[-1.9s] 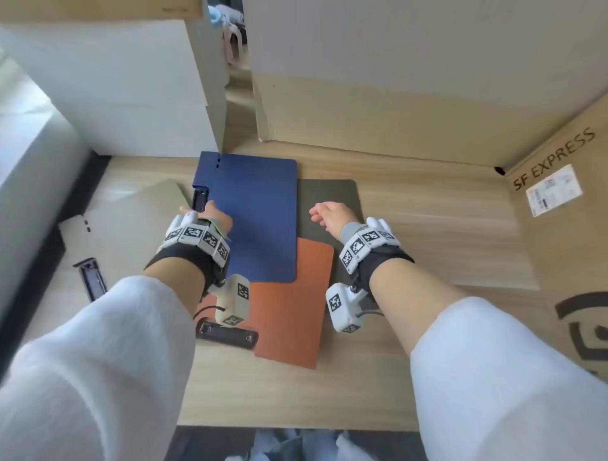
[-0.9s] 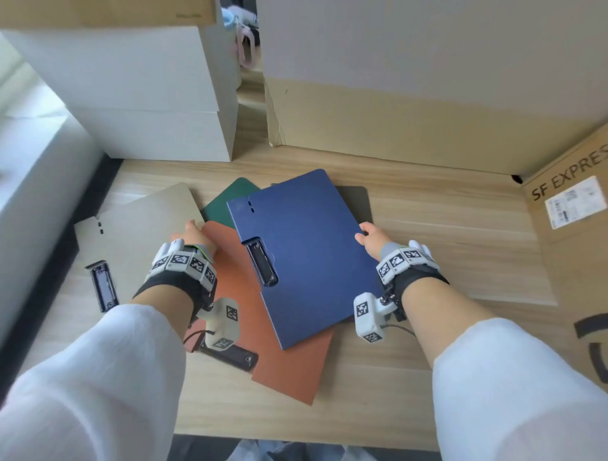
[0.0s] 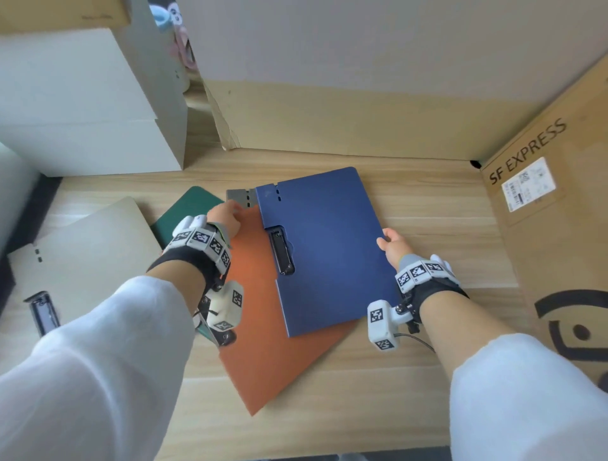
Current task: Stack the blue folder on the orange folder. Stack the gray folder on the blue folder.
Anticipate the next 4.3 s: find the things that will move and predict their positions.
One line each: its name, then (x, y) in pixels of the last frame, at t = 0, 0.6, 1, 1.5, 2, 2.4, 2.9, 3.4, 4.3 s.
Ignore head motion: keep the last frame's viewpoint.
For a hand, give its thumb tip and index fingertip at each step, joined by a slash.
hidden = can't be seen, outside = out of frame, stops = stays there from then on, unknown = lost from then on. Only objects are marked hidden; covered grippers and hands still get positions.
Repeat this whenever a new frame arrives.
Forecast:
blue folder: (325, 249) (311, 259) (321, 264) (320, 273) (314, 276) (315, 276) (318, 275) (337, 274) (350, 266)
orange folder: (275, 309) (274, 306) (274, 302) (253, 222) hidden hidden hidden (283, 325) hidden
gray folder: (242, 198) (242, 198) (242, 198) (242, 198) (242, 198) (242, 198) (245, 217) (264, 260) (269, 256)
left hand: (230, 222)/(237, 210) (205, 242)/(204, 231) (244, 250)/(228, 264) (257, 246)/(255, 249) (254, 251)/(251, 244) (262, 256)/(258, 247) (249, 255)/(246, 248) (248, 250)/(223, 251) (219, 240)/(214, 239)
right hand: (381, 241)/(383, 231) (367, 246)/(368, 236) (375, 258)/(376, 248) (372, 277)/(375, 268) (367, 275)/(366, 267) (362, 263)/(371, 277) (369, 263)/(376, 261) (390, 265)/(397, 260) (397, 261)/(400, 259)

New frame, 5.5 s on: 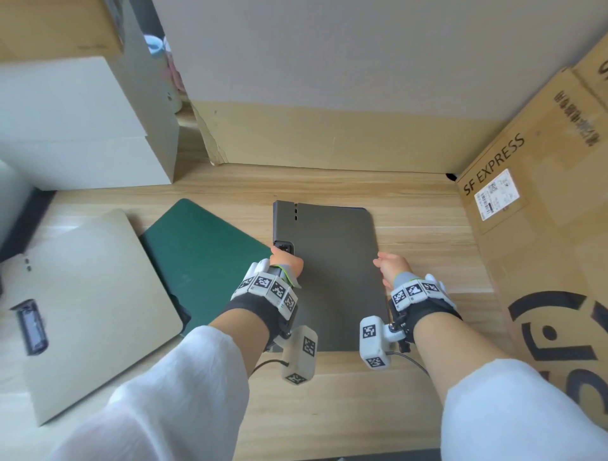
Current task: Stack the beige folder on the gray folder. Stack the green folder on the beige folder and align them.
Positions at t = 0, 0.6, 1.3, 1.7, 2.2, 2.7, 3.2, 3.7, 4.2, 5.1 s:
beige folder: (92, 306) (92, 306) (158, 275) (188, 259) (197, 257) (233, 239) (326, 269) (331, 274) stops
green folder: (204, 266) (204, 266) (204, 266) (204, 266) (204, 266) (204, 266) (204, 266) (204, 266) (198, 272) (191, 267)
left hand: (289, 261)/(269, 248) (267, 258)/(255, 243) (239, 272)/(232, 241) (168, 266)/(155, 254) (150, 266)/(133, 260) (189, 229)/(172, 227) (282, 257)/(270, 245) (291, 267)/(275, 249) (180, 298)/(160, 296) (154, 287)/(137, 262)

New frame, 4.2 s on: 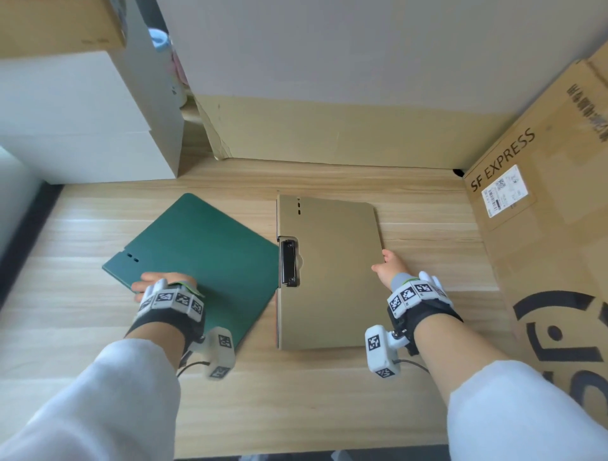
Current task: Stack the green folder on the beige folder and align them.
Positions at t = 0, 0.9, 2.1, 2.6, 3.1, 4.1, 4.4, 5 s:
blue folder: hidden hidden hidden hidden hidden hidden (318, 110) (295, 135)
orange folder: hidden hidden hidden hidden hidden hidden (296, 96) (275, 122)
gray folder: hidden hidden hidden hidden hidden hidden (280, 107) (267, 138)
beige folder: (333, 272) (333, 272) (333, 272) (333, 272) hidden hidden (285, 112) (278, 144)
green folder: (201, 266) (194, 260) (209, 260) (295, 274) (323, 275) (314, 259) (300, 191) (282, 202)
left hand: (183, 291)/(164, 288) (159, 280)/(142, 255) (166, 249)/(158, 249) (258, 257)/(251, 261) (283, 259)/(268, 246) (291, 240)/(266, 247) (265, 204)/(236, 174) (251, 232)/(235, 205)
right hand: (377, 268)/(384, 252) (371, 268)/(384, 251) (376, 263)/(379, 270) (365, 262)/(371, 271) (368, 267)/(374, 265) (356, 254)/(369, 254) (350, 215)/(352, 196) (329, 222)/(343, 208)

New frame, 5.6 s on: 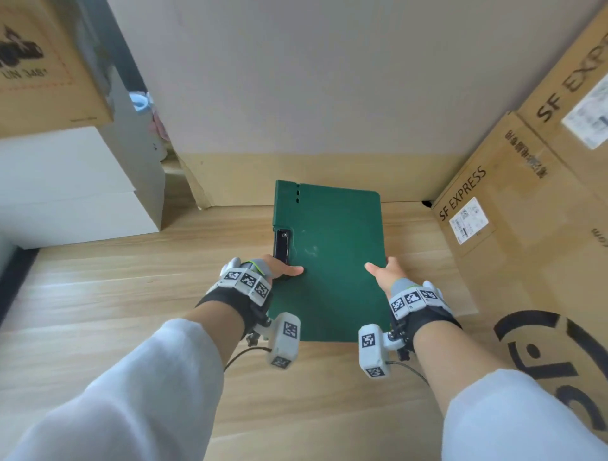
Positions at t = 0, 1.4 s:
green folder: (330, 260) (411, 249)
left hand: (313, 268)/(278, 280) (398, 254)/(369, 268)
right hand: (367, 264)/(386, 259) (449, 242)/(453, 242)

